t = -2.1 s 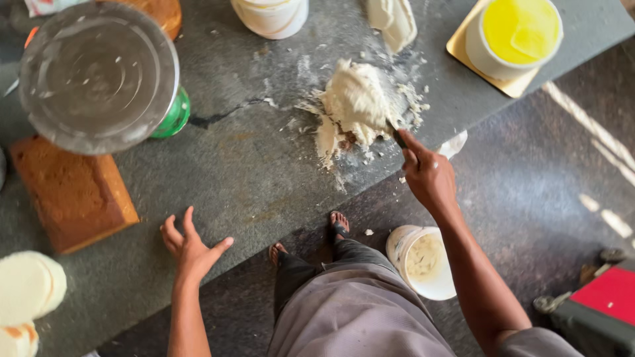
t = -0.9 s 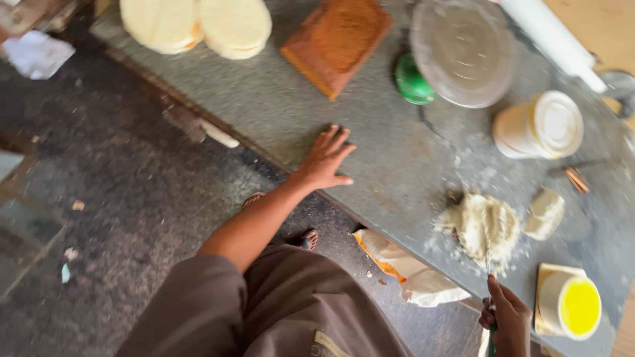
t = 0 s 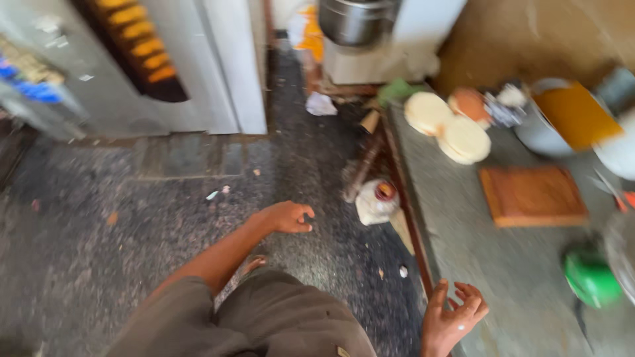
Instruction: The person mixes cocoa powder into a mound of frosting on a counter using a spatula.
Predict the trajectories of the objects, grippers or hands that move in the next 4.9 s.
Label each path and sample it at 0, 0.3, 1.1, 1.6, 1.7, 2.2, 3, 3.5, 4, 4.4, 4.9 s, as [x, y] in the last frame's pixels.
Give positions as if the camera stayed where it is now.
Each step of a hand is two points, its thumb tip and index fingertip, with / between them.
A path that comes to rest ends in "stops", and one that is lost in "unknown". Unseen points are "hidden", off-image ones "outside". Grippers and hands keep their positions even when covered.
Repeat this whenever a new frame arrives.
left hand: [309, 230]/[312, 215] [269, 273]/[270, 256] [168, 329]/[165, 316] [147, 262]/[148, 252] [150, 260]/[152, 249] [133, 216]/[144, 206] [223, 158]/[237, 152] [372, 75]/[382, 74] outside [467, 10]/[473, 14] [477, 83]/[483, 79]
right hand: [442, 283]/[457, 286] [375, 277]/[390, 272] [196, 291]/[203, 287] [180, 231]/[187, 222] [180, 230]/[186, 222] [161, 191]/[170, 190] [260, 206]/[260, 206] [400, 194]/[400, 195] [530, 69]/[525, 74] [548, 79]/[546, 86] [570, 113]/[567, 120]

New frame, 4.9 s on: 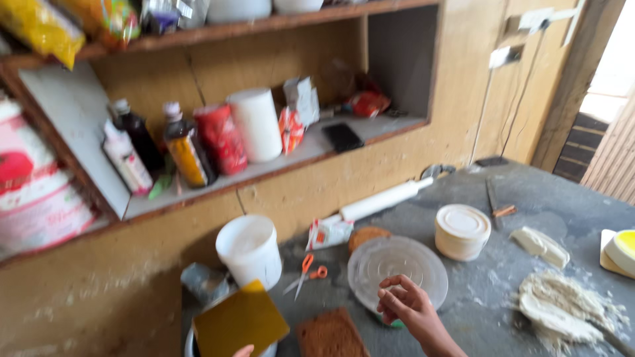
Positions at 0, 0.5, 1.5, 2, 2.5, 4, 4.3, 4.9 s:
green-handled metal spatula: [610, 334] [610, 334] [610, 334] [610, 334] [610, 334] outside outside outside
brown cocoa powder bag: hidden outside outside outside [375, 293] [490, 317] [463, 299] [475, 273]
left hand: [263, 344]/[253, 333] [262, 268]/[255, 253] [313, 70]/[301, 36] [314, 121]/[300, 100] [365, 265]/[387, 261] [470, 337]/[490, 322] [456, 313]/[449, 305] [446, 296]/[439, 285]
right hand: [385, 290]/[382, 288] [353, 111]/[369, 95] outside outside/[399, 15] [424, 309]/[425, 314] outside outside outside

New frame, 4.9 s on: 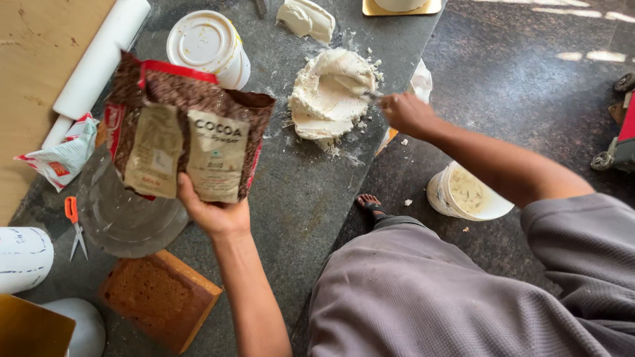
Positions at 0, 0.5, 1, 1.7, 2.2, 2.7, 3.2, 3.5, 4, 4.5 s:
green-handled metal spatula: [380, 98] [367, 130] [424, 104] [420, 107] [412, 109] [405, 117] [402, 113] [392, 105] [385, 109] [392, 107]
brown cocoa powder bag: [189, 137] [211, 120] [260, 111] [269, 105] [265, 104] [269, 108] [236, 119] [246, 138] [237, 140] [235, 113]
left hand: [177, 179]/[184, 147] [223, 159]/[173, 144] [268, 139]/[208, 122] [278, 131]/[216, 116] [275, 133]/[213, 128] [277, 131]/[216, 128] [243, 147]/[215, 137] [245, 169]/[248, 147] [228, 167]/[246, 137] [240, 136]/[194, 133]
right hand: [388, 110]/[382, 107] [372, 134]/[371, 135] [430, 121]/[425, 110] [422, 124]/[420, 112] [416, 123]/[413, 112] [405, 129]/[402, 122] [407, 126]/[403, 117] [405, 131]/[399, 109] [398, 142]/[396, 116] [398, 116]/[399, 93]

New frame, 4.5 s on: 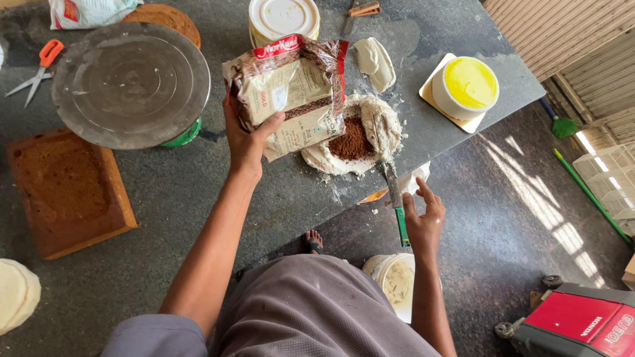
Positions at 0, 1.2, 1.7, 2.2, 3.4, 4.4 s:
brown cocoa powder bag: [288, 96] [306, 123] [301, 121] [315, 125] outside hidden
white and red oil pouch: [89, 12] [89, 12] [89, 12] [89, 12] [89, 12] outside
left hand: [280, 117]/[239, 84] [307, 144]/[260, 120] [286, 141]/[277, 127] [282, 134]/[317, 124] [80, 84]/[95, 77] outside
right hand: [406, 196]/[418, 179] [417, 190]/[423, 175] [406, 194]/[409, 181] [331, 199]/[365, 142] outside outside

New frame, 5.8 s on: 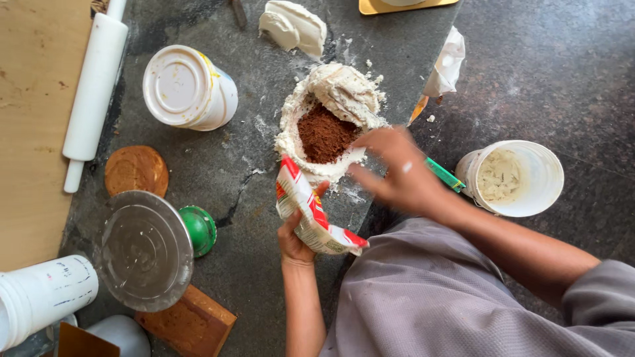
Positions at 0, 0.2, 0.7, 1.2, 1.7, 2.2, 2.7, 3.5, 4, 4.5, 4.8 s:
green-handled metal spatula: [407, 149] [390, 140] [383, 158] [376, 156] [375, 155] [377, 123] [373, 138] [380, 137] [383, 115] [381, 111] [378, 135]
white and red oil pouch: [313, 213] [307, 202] [284, 202] [271, 210] [275, 212] [284, 208] [285, 201] [274, 196] [287, 192] [301, 177] [293, 176]
left hand: [295, 211]/[305, 179] [300, 200]/[304, 191] [278, 193]/[272, 178] [264, 199]/[253, 189] [268, 196]/[256, 187] [277, 192]/[262, 185] [277, 185]/[264, 177] [252, 198]/[261, 182] [262, 198]/[273, 180] [284, 166]/[290, 156] [278, 168]/[286, 156]
right hand: [356, 174]/[357, 150] [393, 155]/[387, 127] [395, 179]/[392, 158] [382, 169]/[375, 155] [382, 167]/[375, 155] [388, 135]/[379, 127] [381, 147]/[375, 139] [391, 148]/[383, 138] [399, 123]/[394, 123] [391, 120]/[390, 120] [386, 141]/[380, 138]

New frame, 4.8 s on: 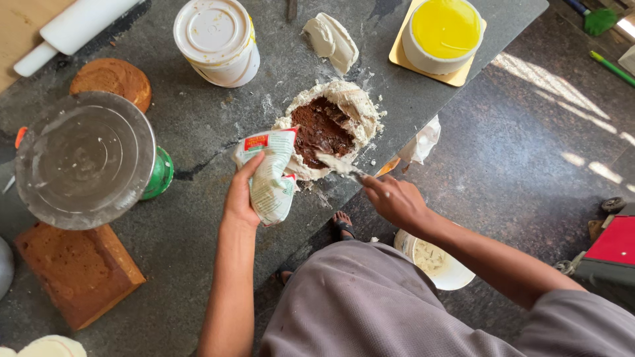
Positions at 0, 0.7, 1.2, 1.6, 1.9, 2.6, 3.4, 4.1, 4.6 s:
green-handled metal spatula: [361, 176] [359, 158] [349, 152] [347, 147] [360, 136] [361, 142] [358, 142] [356, 141] [379, 158]
white and red oil pouch: [268, 173] [240, 162] [244, 186] [253, 199] [250, 202] [242, 209] [249, 212] outside [32, 83]
left hand: [264, 156]/[274, 149] [199, 174]/[231, 135] [218, 181]/[222, 165] [234, 195]/[246, 192] [219, 203]/[237, 193] [214, 208]/[219, 206] [249, 209]/[237, 211] outside outside
right hand: [365, 185]/[360, 180] [362, 169]/[362, 169] [354, 163]/[357, 158] [350, 157]/[355, 151] [364, 143]/[364, 139] [363, 150]/[368, 149] [363, 146]/[366, 143] [355, 153]/[363, 145] [374, 169]/[384, 168]

